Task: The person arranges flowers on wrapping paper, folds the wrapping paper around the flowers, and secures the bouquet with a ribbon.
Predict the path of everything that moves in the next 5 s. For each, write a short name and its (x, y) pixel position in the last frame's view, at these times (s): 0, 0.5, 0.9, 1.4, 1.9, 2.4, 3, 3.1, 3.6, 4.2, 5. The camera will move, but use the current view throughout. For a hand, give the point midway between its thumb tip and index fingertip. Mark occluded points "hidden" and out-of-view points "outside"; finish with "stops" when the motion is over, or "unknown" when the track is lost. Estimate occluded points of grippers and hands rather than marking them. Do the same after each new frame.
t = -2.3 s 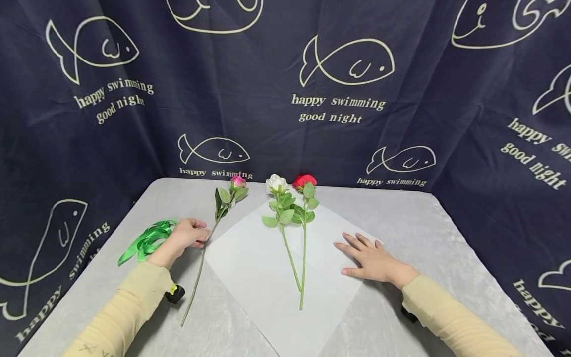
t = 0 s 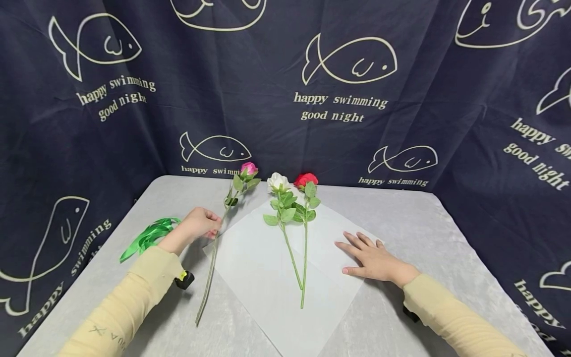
pink rose with stem: (228, 208) (241, 201) (253, 197) (268, 195) (283, 204) (291, 212) stops
left hand: (225, 226) (237, 218) (251, 213) (270, 212) (288, 221) (297, 229) (297, 231) (296, 231) (288, 229) (286, 265) (292, 333)

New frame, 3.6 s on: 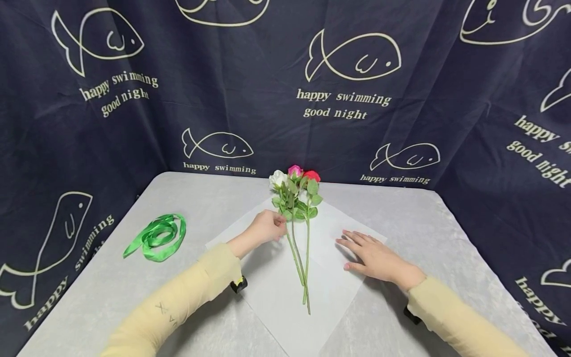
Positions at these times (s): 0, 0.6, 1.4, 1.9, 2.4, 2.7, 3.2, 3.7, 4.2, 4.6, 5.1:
left hand: (290, 226) (289, 262) (295, 329) (296, 311) (293, 286) (288, 279) (288, 279) (297, 294) (302, 308) (302, 317) (302, 325)
right hand: (346, 255) (333, 299) (329, 325) (329, 304) (334, 291) (332, 288) (332, 283) (329, 285) (318, 306) (321, 313) (321, 313)

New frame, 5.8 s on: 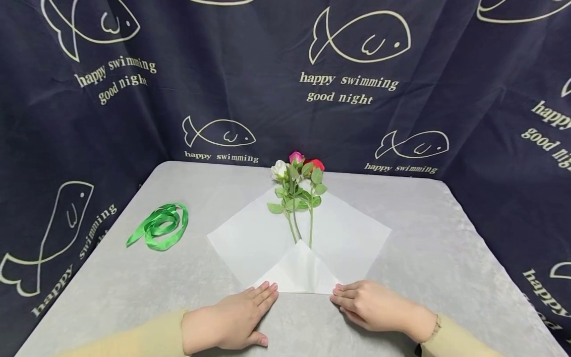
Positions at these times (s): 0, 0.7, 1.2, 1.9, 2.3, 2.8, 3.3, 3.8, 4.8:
left hand: (280, 321) (296, 298) (273, 288) (268, 282) (299, 295) (304, 315) (305, 316) (306, 320) (307, 321)
right hand: (341, 305) (324, 297) (341, 292) (343, 285) (336, 281) (321, 310) (322, 307) (323, 311) (323, 311)

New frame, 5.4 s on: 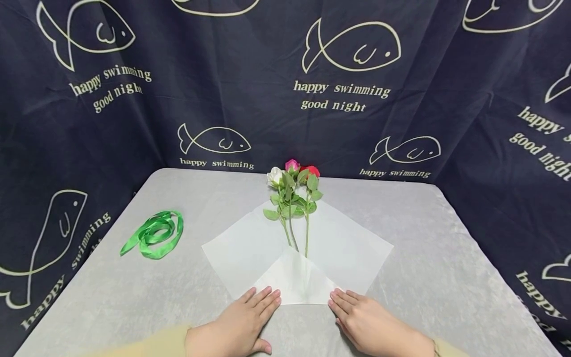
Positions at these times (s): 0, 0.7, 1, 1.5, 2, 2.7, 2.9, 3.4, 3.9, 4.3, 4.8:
left hand: (283, 327) (252, 327) (249, 325) (244, 315) (245, 306) (248, 296) (236, 271) (208, 249) (209, 248) (223, 253) (237, 283)
right hand: (337, 312) (351, 311) (358, 312) (373, 324) (346, 295) (313, 305) (313, 305) (313, 308) (313, 309) (313, 308) (314, 301)

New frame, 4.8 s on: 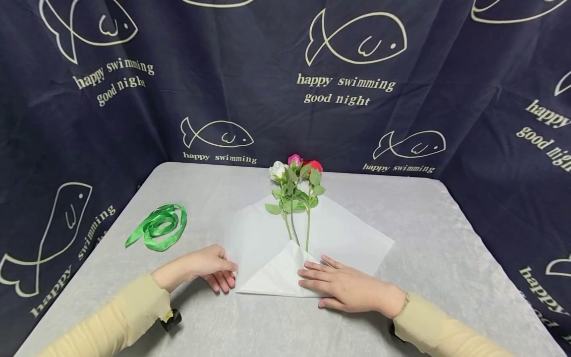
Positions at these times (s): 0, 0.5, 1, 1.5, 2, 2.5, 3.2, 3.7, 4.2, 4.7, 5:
white wrapping paper: (302, 245) (303, 244) (312, 243) (322, 244) stops
left hand: (240, 276) (242, 260) (270, 243) (301, 236) (315, 237) (329, 246) (325, 254) (309, 251) (305, 248) (298, 239) (296, 235)
right hand: (315, 295) (315, 294) (317, 293) (319, 292) (347, 280) (322, 288) (316, 294) stops

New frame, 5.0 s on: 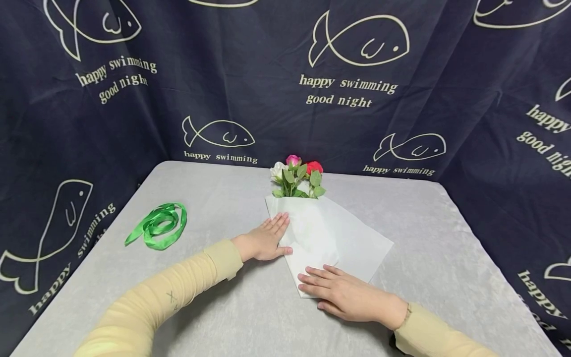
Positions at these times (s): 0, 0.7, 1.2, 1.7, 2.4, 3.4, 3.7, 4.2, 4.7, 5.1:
left hand: (296, 236) (284, 219) (282, 218) (301, 255) (287, 227) (264, 192) (261, 190) (280, 196) (299, 255) unknown

